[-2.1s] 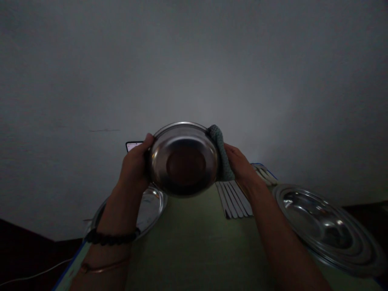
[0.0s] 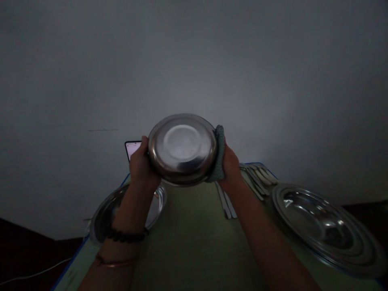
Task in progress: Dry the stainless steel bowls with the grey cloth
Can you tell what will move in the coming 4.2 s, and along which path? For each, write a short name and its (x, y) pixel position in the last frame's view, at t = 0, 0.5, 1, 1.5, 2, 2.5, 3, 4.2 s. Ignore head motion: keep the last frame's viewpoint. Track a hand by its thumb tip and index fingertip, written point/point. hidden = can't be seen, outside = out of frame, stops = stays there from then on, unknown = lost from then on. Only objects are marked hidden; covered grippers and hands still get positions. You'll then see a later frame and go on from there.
small stainless steel bowl: (182, 150) (191, 188) (190, 170) (190, 161) (198, 165) (187, 161) (194, 180) (184, 148)
grey cloth: (219, 154) (216, 162) (226, 154) (227, 148) (234, 149) (226, 150) (224, 156) (221, 150)
left hand: (149, 135)/(157, 138) (183, 146)/(180, 165) (164, 140)/(167, 150) (156, 131)/(161, 147) (169, 137)/(174, 153) (154, 130)/(163, 149) (175, 140)/(175, 159) (147, 133)/(160, 136)
right hand: (223, 135)/(207, 139) (208, 146)/(198, 153) (218, 136)/(206, 142) (221, 133)/(208, 140) (228, 135)/(218, 140) (217, 137)/(206, 142) (216, 143)/(210, 148) (224, 137)/(208, 139)

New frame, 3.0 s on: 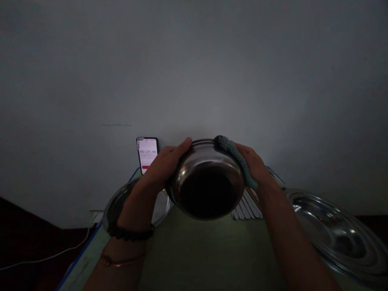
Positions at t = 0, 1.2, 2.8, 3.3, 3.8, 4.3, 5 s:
small stainless steel bowl: (206, 179) (196, 148) (195, 142) (202, 151) (204, 153) (195, 171) (184, 146)
grey cloth: (237, 158) (232, 151) (227, 159) (240, 144) (255, 127) (208, 134) (209, 140)
left hand: (189, 139)/(188, 158) (161, 131)/(173, 134) (151, 135)/(166, 139) (162, 124)/(168, 141) (178, 125)/(184, 144) (195, 134)/(198, 154) (153, 133)/(167, 131)
right hand: (230, 143)/(222, 148) (237, 138)/(220, 139) (211, 158)/(217, 141) unknown

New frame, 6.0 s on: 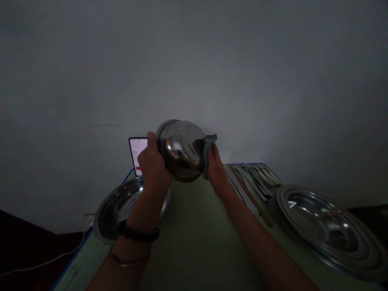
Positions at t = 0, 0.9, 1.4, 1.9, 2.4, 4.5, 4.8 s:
small stainless steel bowl: (181, 150) (181, 163) (186, 141) (203, 134) (204, 148) (209, 155) (188, 145)
grey cloth: (208, 153) (196, 136) (211, 152) (214, 142) (238, 144) (195, 151) (204, 160)
left hand: (153, 128)/(165, 147) (179, 136)/(184, 150) (156, 125)/(167, 147) (198, 142)/(192, 166) (223, 177)/(214, 174) (182, 136)/(198, 141) (160, 126)/(179, 135)
right hand: (209, 147)/(209, 140) (188, 163)/(182, 142) (214, 148)/(216, 138) (210, 152)/(223, 130) (227, 146)/(228, 142) (186, 169)/(176, 154) (192, 176)/(187, 178)

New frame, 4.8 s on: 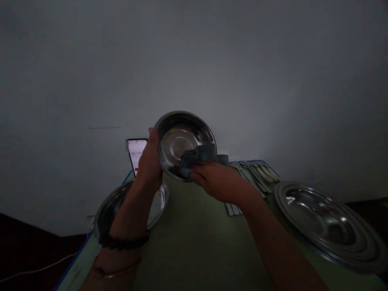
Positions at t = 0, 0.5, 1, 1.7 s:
small stainless steel bowl: (184, 145) (184, 145) (185, 130) (191, 173)
grey cloth: (201, 159) (214, 141) (202, 162) (222, 150)
left hand: (155, 127)/(175, 135) (149, 128)/(172, 130) (159, 144)/(157, 124) (174, 144)/(187, 145)
right hand: (189, 177)/(184, 178) (212, 148)/(216, 129) (197, 154)/(191, 157) (210, 154)/(210, 150)

